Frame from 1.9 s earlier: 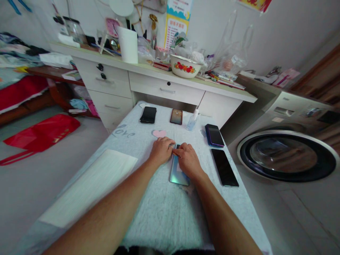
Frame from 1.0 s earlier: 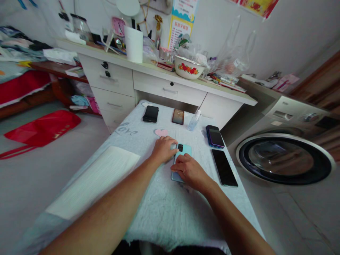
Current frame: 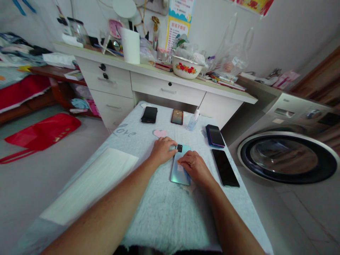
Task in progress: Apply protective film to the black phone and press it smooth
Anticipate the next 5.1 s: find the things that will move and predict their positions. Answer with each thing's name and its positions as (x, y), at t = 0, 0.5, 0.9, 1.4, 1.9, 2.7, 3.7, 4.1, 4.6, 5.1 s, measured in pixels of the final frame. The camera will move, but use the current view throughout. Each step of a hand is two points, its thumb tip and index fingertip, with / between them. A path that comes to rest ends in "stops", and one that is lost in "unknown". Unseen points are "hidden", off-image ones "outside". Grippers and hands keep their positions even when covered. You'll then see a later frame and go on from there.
small orange cloth: (180, 164) (180, 169) (181, 154) (179, 154) (182, 154) (180, 151) (178, 150) (181, 146) (183, 149) (183, 152)
right hand: (181, 163)/(177, 163) (181, 166)/(177, 169) (182, 154)/(179, 153) (180, 154)/(176, 156) (182, 153)/(179, 153) (181, 152)/(176, 151) (182, 152)/(175, 151) (181, 147)/(178, 146) (184, 149)/(180, 151) (184, 152)/(180, 155)

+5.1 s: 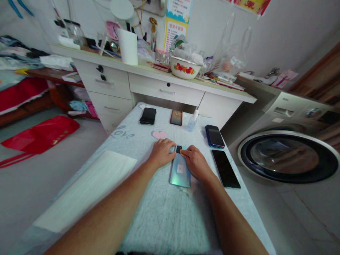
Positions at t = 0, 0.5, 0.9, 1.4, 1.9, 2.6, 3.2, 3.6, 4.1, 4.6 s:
small orange cloth: (182, 153) (184, 150) (182, 147) (184, 147) (185, 147) (190, 150) (185, 155) (185, 150) stops
right hand: (184, 153)/(180, 157) (184, 150)/(181, 151) (184, 148)/(180, 146) (180, 150)/(176, 145) (187, 148)/(183, 147) (190, 149)/(187, 151) (186, 154)/(183, 155) (185, 150)/(182, 151) stops

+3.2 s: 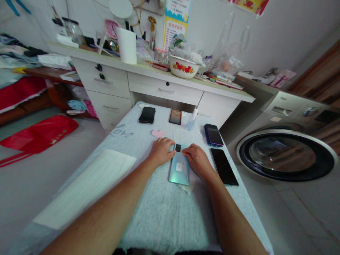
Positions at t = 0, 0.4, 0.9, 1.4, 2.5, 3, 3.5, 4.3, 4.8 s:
small orange cloth: (184, 153) (184, 149) (185, 150) (184, 150) (181, 155) (182, 153) (183, 149) (181, 162) (186, 153)
right hand: (185, 152)/(181, 154) (184, 149)/(181, 149) (184, 149)/(181, 152) (184, 149)/(181, 151) (183, 155)/(178, 157) (186, 153)/(179, 153) (184, 150)/(180, 149) (186, 161)/(179, 165) (188, 154)/(183, 153)

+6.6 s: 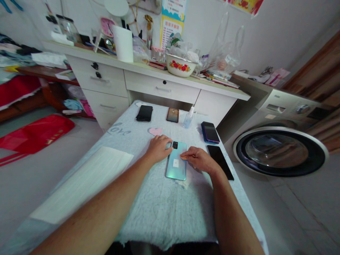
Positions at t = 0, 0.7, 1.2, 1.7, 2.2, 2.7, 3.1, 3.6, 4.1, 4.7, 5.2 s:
small orange cloth: (183, 157) (186, 156) (189, 155) (187, 153) (185, 163) (185, 159) (184, 157) (183, 165) (183, 166) (185, 165) (187, 151)
right hand: (185, 158)/(180, 158) (188, 157)/(183, 157) (191, 155)/(186, 156) (188, 153)/(184, 154) (187, 164)/(181, 164) (187, 160)/(181, 160) (186, 159)/(180, 159) (186, 164)/(179, 165) (187, 166)/(179, 167) (189, 165)/(181, 166) (188, 152)/(184, 151)

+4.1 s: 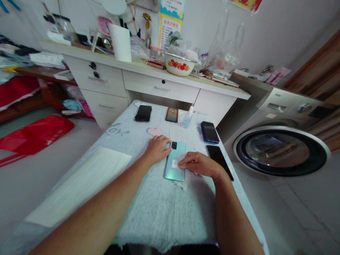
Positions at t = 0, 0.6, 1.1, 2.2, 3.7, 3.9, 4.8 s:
small orange cloth: (182, 166) (184, 165) (186, 151) (184, 172) (182, 180) (184, 174) (186, 170)
right hand: (186, 167)/(178, 168) (188, 166)/(180, 167) (187, 152)/(183, 151) (188, 173)/(183, 174) (186, 182)/(181, 182) (188, 175)/(182, 175) (187, 169)/(184, 169)

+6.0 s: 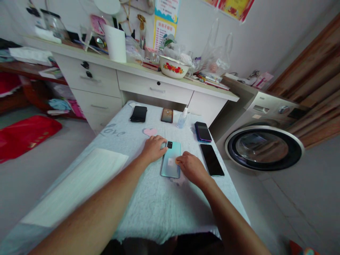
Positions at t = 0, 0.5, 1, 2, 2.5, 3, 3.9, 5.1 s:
small orange cloth: (177, 162) (177, 148) (175, 143) (173, 143) (172, 146) (172, 146) (170, 144) (170, 142)
right hand: (179, 161)/(179, 168) (178, 147)/(177, 150) (176, 143)/(173, 145) (174, 144)/(171, 145) (173, 146)/(170, 148) (173, 147)/(169, 148) (172, 144)/(169, 147) (170, 142)/(169, 144)

